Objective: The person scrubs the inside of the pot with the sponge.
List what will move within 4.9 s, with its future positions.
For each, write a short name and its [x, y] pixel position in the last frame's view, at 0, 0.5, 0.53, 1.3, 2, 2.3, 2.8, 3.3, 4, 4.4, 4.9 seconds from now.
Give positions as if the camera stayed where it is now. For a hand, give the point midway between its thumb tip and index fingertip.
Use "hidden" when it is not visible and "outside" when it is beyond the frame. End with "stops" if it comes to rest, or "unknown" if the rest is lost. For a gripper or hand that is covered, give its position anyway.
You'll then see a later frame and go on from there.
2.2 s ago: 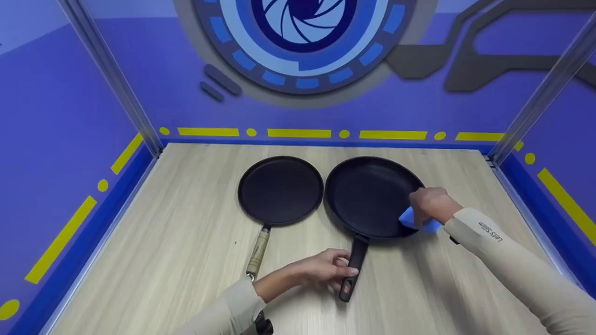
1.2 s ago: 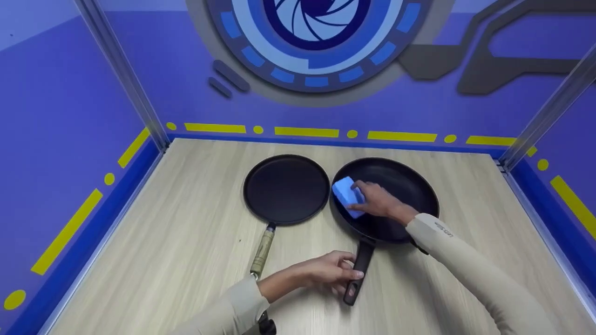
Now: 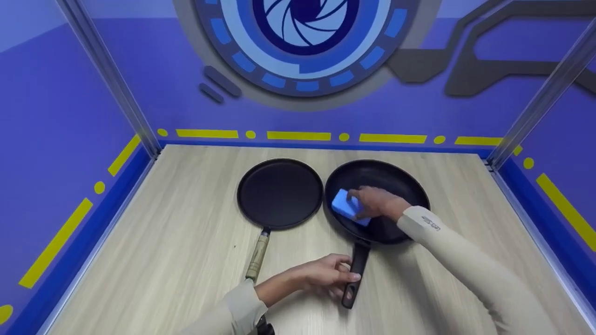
blue sponge: [351, 207] [359, 215] [358, 212] [365, 182] [361, 217] [361, 199] [375, 186] [370, 223] [378, 198] [381, 200] [371, 224]
right hand: [355, 213] [363, 221] [362, 219] [370, 187] [363, 223] [364, 206] [381, 190] [376, 225] [385, 204] [385, 208] [377, 228]

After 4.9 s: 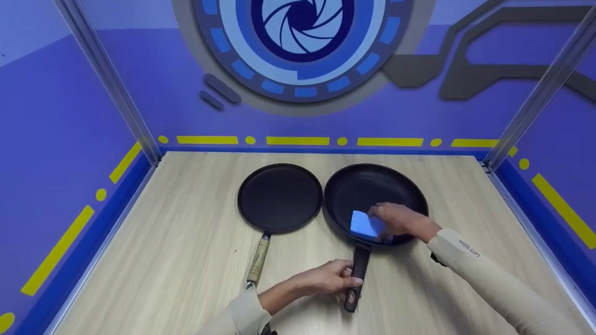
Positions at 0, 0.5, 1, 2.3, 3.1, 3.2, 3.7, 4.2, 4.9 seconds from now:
blue sponge: [371, 226] [377, 191] [380, 200] [388, 192] [357, 223] [358, 221] [374, 194] [386, 225] [355, 195]
right hand: [377, 230] [386, 199] [388, 211] [395, 202] [367, 232] [367, 229] [383, 199] [390, 230] [356, 201]

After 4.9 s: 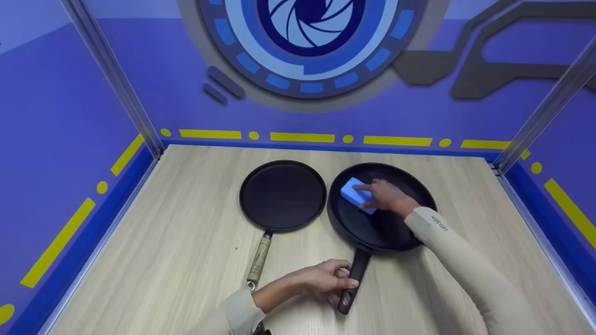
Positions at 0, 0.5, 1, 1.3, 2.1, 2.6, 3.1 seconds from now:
blue sponge: [359, 195] [387, 201] [389, 208] [389, 207] [384, 216] [395, 206] [438, 192]
left hand: [360, 285] [357, 282] [361, 283] [362, 283] [361, 284] [362, 283] [333, 251]
right hand: [361, 201] [385, 206] [390, 214] [389, 214] [386, 225] [399, 212] [442, 200]

